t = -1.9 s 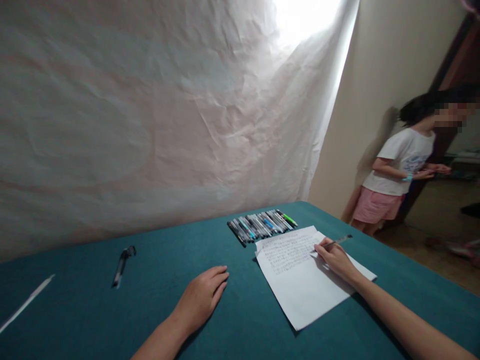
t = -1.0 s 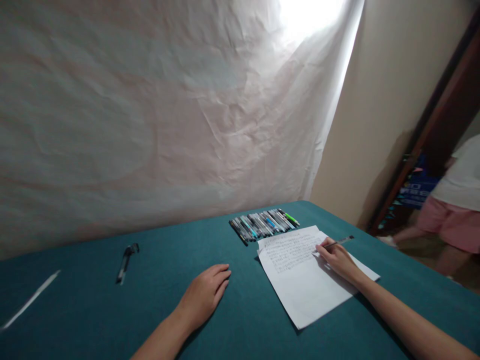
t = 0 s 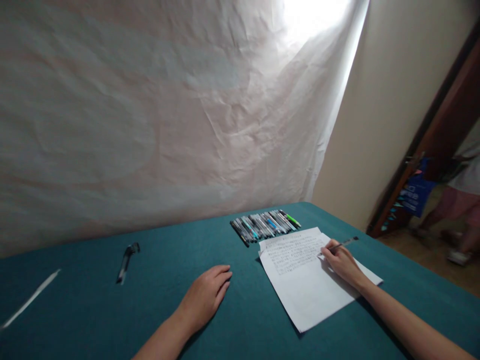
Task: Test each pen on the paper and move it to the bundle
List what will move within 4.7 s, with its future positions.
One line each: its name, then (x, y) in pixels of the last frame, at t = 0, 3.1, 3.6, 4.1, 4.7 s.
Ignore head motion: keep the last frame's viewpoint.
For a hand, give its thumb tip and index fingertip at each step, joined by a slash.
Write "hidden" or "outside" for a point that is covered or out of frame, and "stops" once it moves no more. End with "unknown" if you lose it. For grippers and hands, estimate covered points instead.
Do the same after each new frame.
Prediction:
black-grip writing pen: (338, 246) hidden hidden (203, 297) (209, 291)
pen cap with black clip: hidden hidden hidden (189, 263) (199, 270)
left hand: (228, 283)/(236, 275) (167, 263)/(171, 258) (163, 276)/(176, 275) (183, 258)/(183, 261) (192, 264)/(190, 266)

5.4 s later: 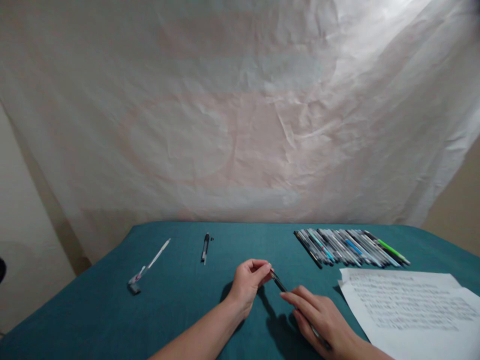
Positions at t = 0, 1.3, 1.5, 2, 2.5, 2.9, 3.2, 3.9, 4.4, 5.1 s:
black-grip writing pen: (299, 308) (296, 310) (292, 306) (291, 286) (299, 268) (303, 257) (307, 249) stops
clear pen barrel with black grip: (205, 247) (205, 247) (205, 247) (207, 242) (205, 239) (206, 237) (206, 237) (236, 243) (290, 272) (276, 268)
pen cap with black clip: (271, 272) (243, 269) (318, 279) stops
left hand: (270, 265)/(268, 265) (248, 258)/(248, 259) (237, 253)/(238, 251) (213, 244)/(212, 240) (214, 245)/(214, 237) (218, 245)/(219, 238) (219, 245)/(219, 239) (240, 256)/(245, 255) (294, 301)/(304, 296) (279, 275)/(281, 265)
right hand: (300, 316)/(280, 298) (297, 320)/(277, 302) (295, 326)/(277, 299) (288, 312)/(280, 275) (286, 252)/(293, 249) (279, 257)/(284, 253) (244, 276)/(237, 262) (274, 284)/(267, 280) (301, 288)/(291, 280) (302, 289)/(290, 280)

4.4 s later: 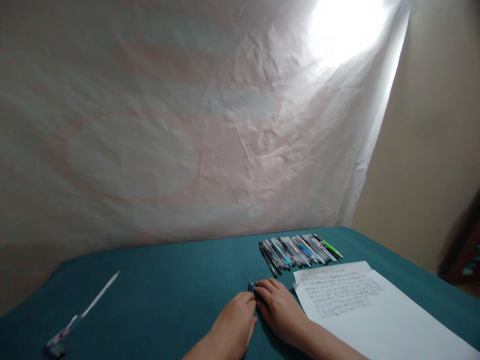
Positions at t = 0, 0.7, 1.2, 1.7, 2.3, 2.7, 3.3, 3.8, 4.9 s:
clear pen barrel with black grip: (251, 288) (238, 287) (231, 291) (227, 294) (232, 297) (243, 299) (247, 302) (237, 295) (254, 302)
thin black ink refill: (166, 278) (166, 278) (166, 278) (256, 314) (246, 321) (270, 267) (267, 275) (246, 269) hidden
small dark pen tip cone: (173, 267) (173, 267) (173, 267) (173, 267) (173, 267) (173, 267) (173, 267) hidden (266, 277)
left hand: (254, 317)/(263, 309) (241, 293)/(243, 281) (237, 285)/(231, 273) (233, 278)/(236, 274) (240, 281)/(246, 283) (251, 292)/(253, 289) (253, 295)/(258, 297) (244, 283)/(248, 282) (257, 298)/(261, 298)
right hand: (261, 301)/(252, 295) (262, 303)/(252, 295) outside (254, 327)/(248, 324) (253, 322)/(245, 318) (278, 269)/(268, 266) (275, 274)/(269, 272) (266, 288)/(266, 292) (268, 276)/(264, 273)

